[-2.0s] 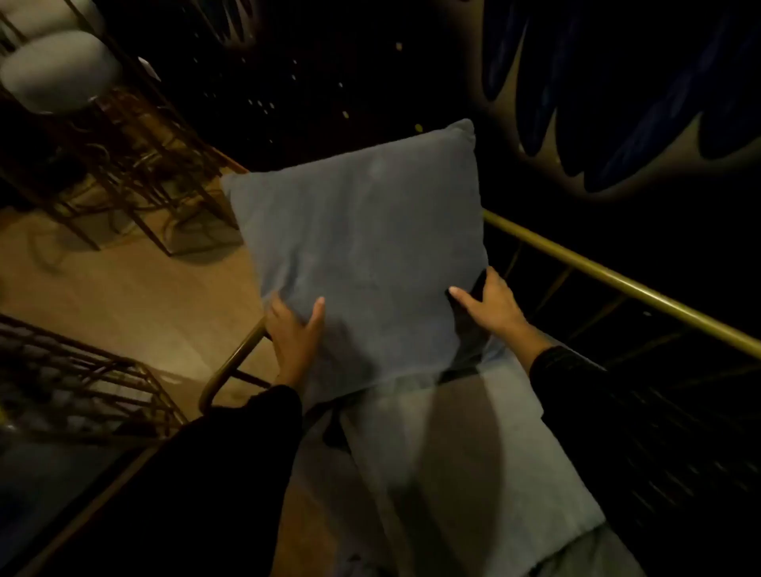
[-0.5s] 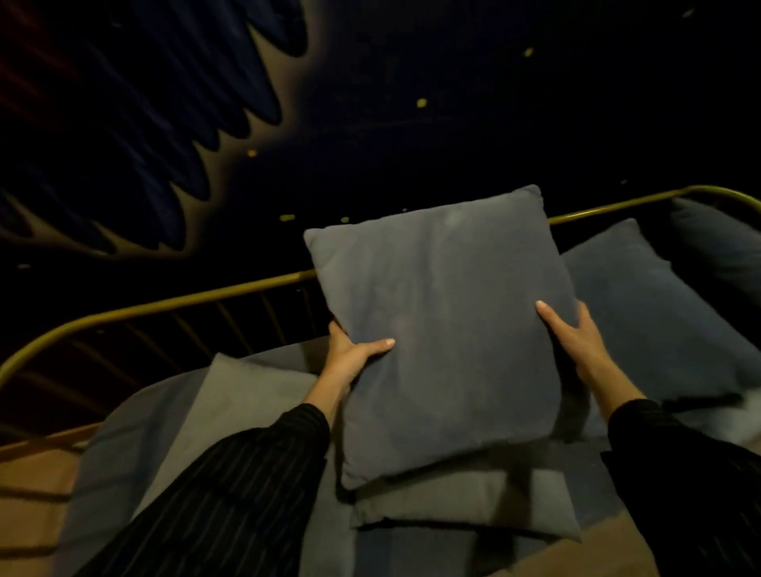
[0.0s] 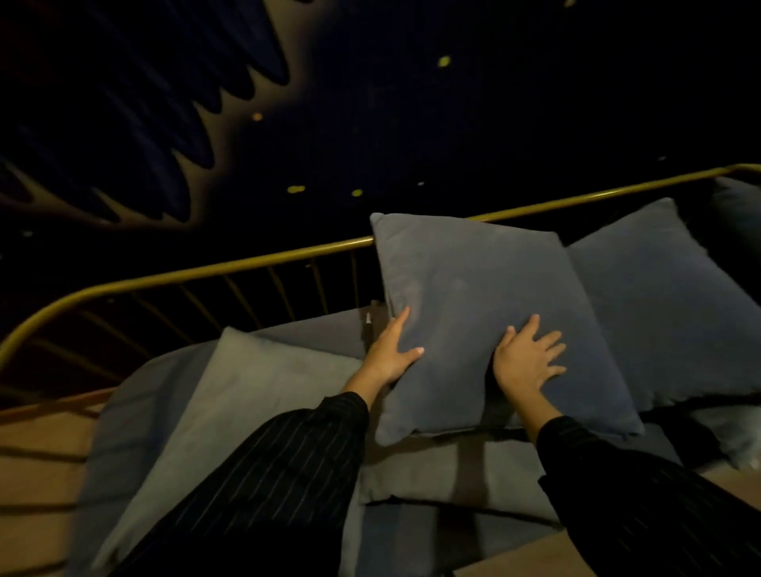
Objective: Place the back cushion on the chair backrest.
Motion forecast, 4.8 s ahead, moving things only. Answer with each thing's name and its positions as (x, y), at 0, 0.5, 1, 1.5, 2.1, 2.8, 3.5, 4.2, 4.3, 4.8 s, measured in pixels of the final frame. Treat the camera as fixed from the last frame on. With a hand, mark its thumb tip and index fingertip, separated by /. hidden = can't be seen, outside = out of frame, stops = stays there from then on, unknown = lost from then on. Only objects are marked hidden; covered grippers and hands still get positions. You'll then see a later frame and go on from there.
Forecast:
blue-gray back cushion: (487, 327) (466, 323) (466, 323) (466, 323) (466, 323) (466, 323) (466, 323) (468, 339) (466, 337) (400, 294)
light gray seat cushion: (244, 428) (243, 459) (247, 455) (198, 439) (222, 468) (240, 487) (249, 492) stops
left hand: (423, 348)/(403, 306) (219, 459)/(192, 455) (209, 496)/(169, 571) (109, 440)/(56, 469) (136, 455)/(92, 448) (158, 467)/(105, 462) (401, 277)/(390, 253) (451, 272)/(389, 254) (440, 274)/(383, 266) (330, 274)/(282, 267)
right hand: (512, 328)/(538, 318) (279, 378)/(300, 350) (252, 373)/(289, 350) (242, 351)/(286, 349) (269, 414)/(304, 412) (288, 435)/(331, 435) (457, 270)/(464, 267) (571, 289)/(572, 307) (569, 292)/(572, 306) (495, 256)/(507, 249)

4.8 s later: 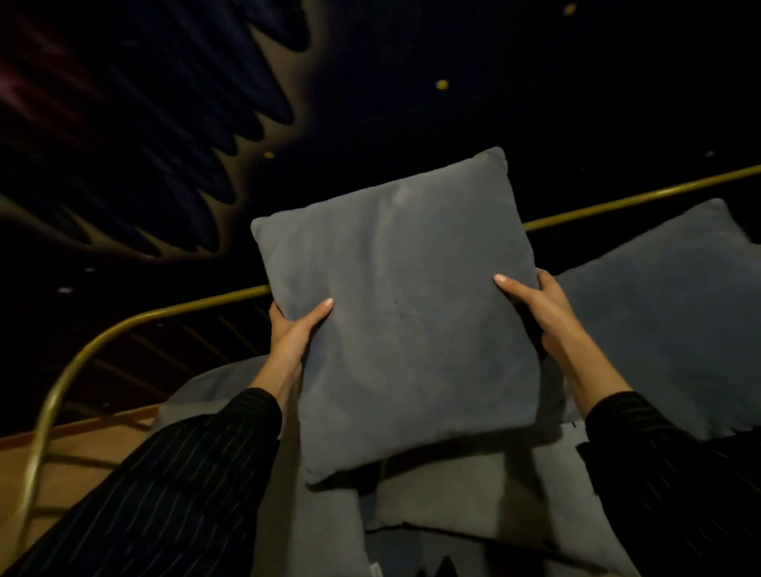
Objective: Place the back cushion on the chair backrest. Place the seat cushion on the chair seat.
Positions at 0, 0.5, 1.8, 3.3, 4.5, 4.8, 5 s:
blue-gray back cushion: (410, 315) (219, 299) (229, 304) (220, 307) (256, 323) (231, 331) (231, 331)
light gray seat cushion: (279, 500) (279, 500) (279, 500) (261, 536) (252, 496) stops
left hand: (332, 300)/(292, 293) (114, 340)/(72, 323) (121, 323)/(116, 327) (180, 498)/(140, 486) (179, 375)/(148, 389) (316, 390)/(281, 381) (410, 387)/(383, 371)
right hand: (496, 277)/(513, 268) (276, 328)/(301, 283) (277, 321)/(302, 301) (289, 473)/(330, 452) (293, 353)/(317, 338) (382, 356)/(393, 352) (481, 365)/(494, 356)

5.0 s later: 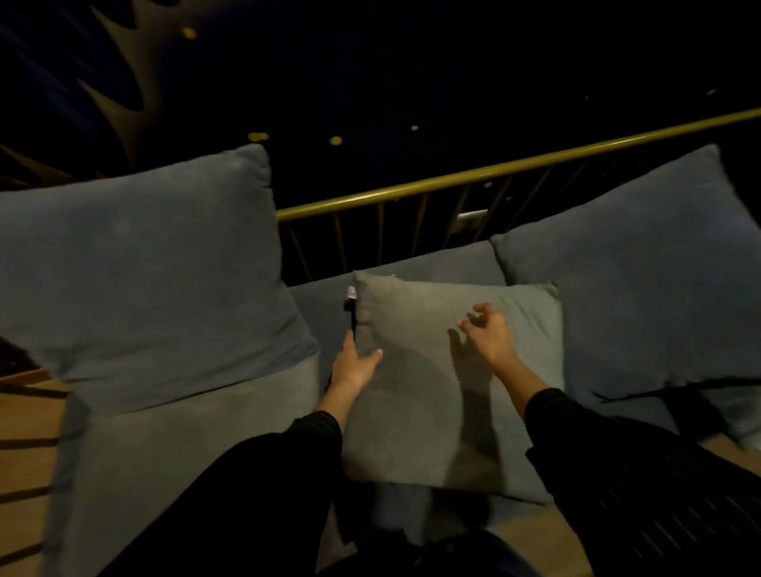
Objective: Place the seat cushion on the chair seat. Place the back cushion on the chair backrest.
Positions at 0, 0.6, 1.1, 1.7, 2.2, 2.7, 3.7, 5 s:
light gray seat cushion: (452, 381) (474, 370) (479, 376) (495, 403) (527, 364) stops
blue-gray back cushion: (648, 280) (648, 280) (648, 280) (648, 280) (648, 280) (621, 293) (673, 243) (444, 214)
left hand: (380, 349)/(349, 330) (431, 348)/(374, 327) (428, 378)/(383, 375) (443, 374)/(394, 375) (571, 286)/(544, 278) (597, 226)/(538, 245) (659, 201)/(610, 203) (427, 208)/(378, 179)
right hand: (458, 325)/(471, 314) (531, 357)/(557, 339) (533, 331)/(561, 313) (555, 353)/(573, 346) (725, 247)/(756, 233) (691, 249)/(739, 227) outside (563, 226)/(572, 179)

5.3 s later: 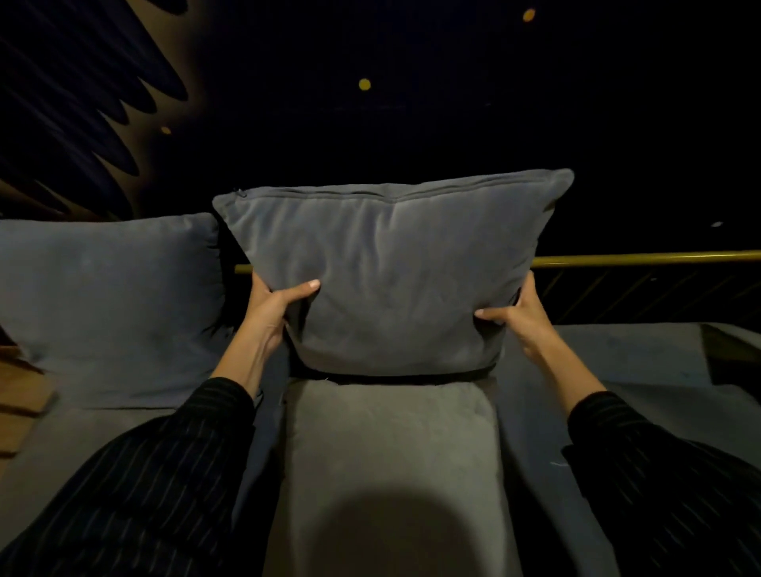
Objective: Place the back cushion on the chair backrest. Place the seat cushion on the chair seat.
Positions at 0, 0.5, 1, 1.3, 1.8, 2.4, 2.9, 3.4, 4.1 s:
light gray seat cushion: (392, 482) (392, 482) (395, 501) (411, 519) (422, 502) (437, 435) stops
blue-gray back cushion: (392, 280) (410, 301) stops
left hand: (317, 286)/(285, 254) (337, 336)/(302, 326) (341, 431)/(314, 429) (354, 453)/(326, 446) (368, 452)/(325, 414) (622, 452)/(597, 422) outside outside outside
right hand: (473, 313)/(508, 264) (480, 364)/(507, 358) (466, 441)/(492, 447) (483, 458)/(514, 461) (484, 462)/(512, 451) outside outside outside outside

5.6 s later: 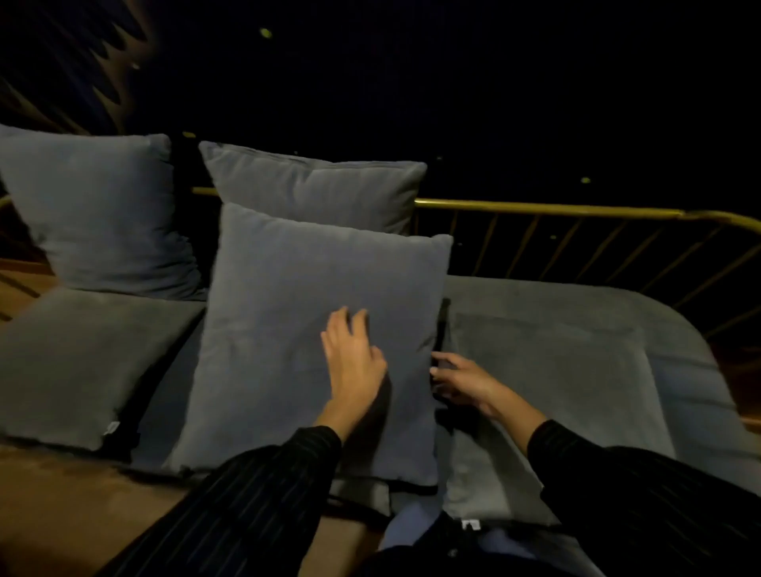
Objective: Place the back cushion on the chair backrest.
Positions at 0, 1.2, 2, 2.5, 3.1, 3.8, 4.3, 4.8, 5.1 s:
blue-gray back cushion: (321, 345) (361, 329) (361, 329) (348, 335) (354, 328) (692, 149) (639, 243) (639, 233) (639, 233)
light gray seat cushion: (553, 410) (585, 413) (592, 388) (592, 388) (592, 388) (592, 388) (592, 388) (592, 388) (606, 425)
left hand: (371, 354)/(360, 318) (539, 370)/(481, 350) (520, 361)/(507, 352) (300, 283)/(249, 265) (284, 265)/(236, 260) (607, 138)/(546, 112) (574, 220)/(524, 219) (555, 296)/(510, 287) (554, 362)/(500, 360)
right hand: (428, 372)/(428, 357) (656, 393)/(661, 391) (629, 380)/(640, 375) (401, 300)/(429, 287) (420, 298)/(429, 292) outside (729, 245)/(730, 236) (683, 318)/(694, 317) (680, 409)/(695, 416)

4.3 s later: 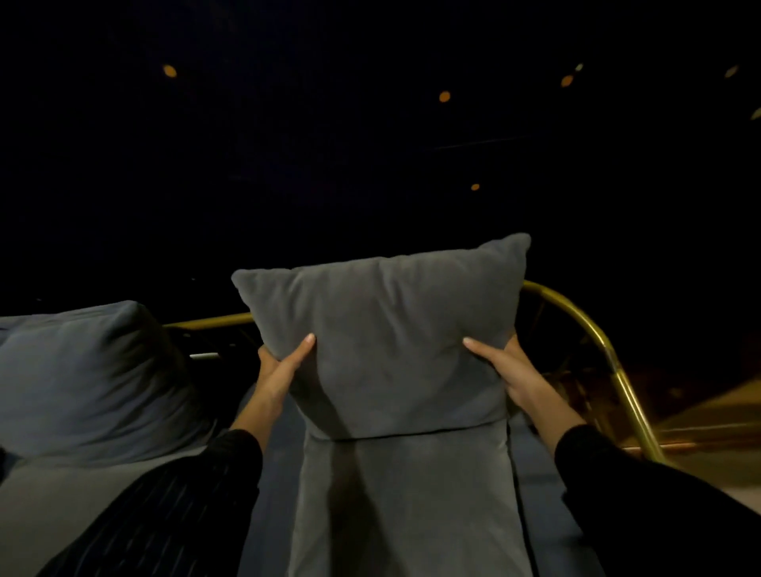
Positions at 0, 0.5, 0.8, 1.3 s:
light gray seat cushion: (410, 506) (410, 506) (414, 561) (421, 568)
left hand: (312, 338)/(280, 337) (335, 414)/(301, 404) (344, 496)/(309, 491) (352, 515)/(319, 491)
right hand: (460, 341)/(487, 314) (463, 414)/(491, 398) (479, 526)/(514, 515) (483, 513)/(511, 516)

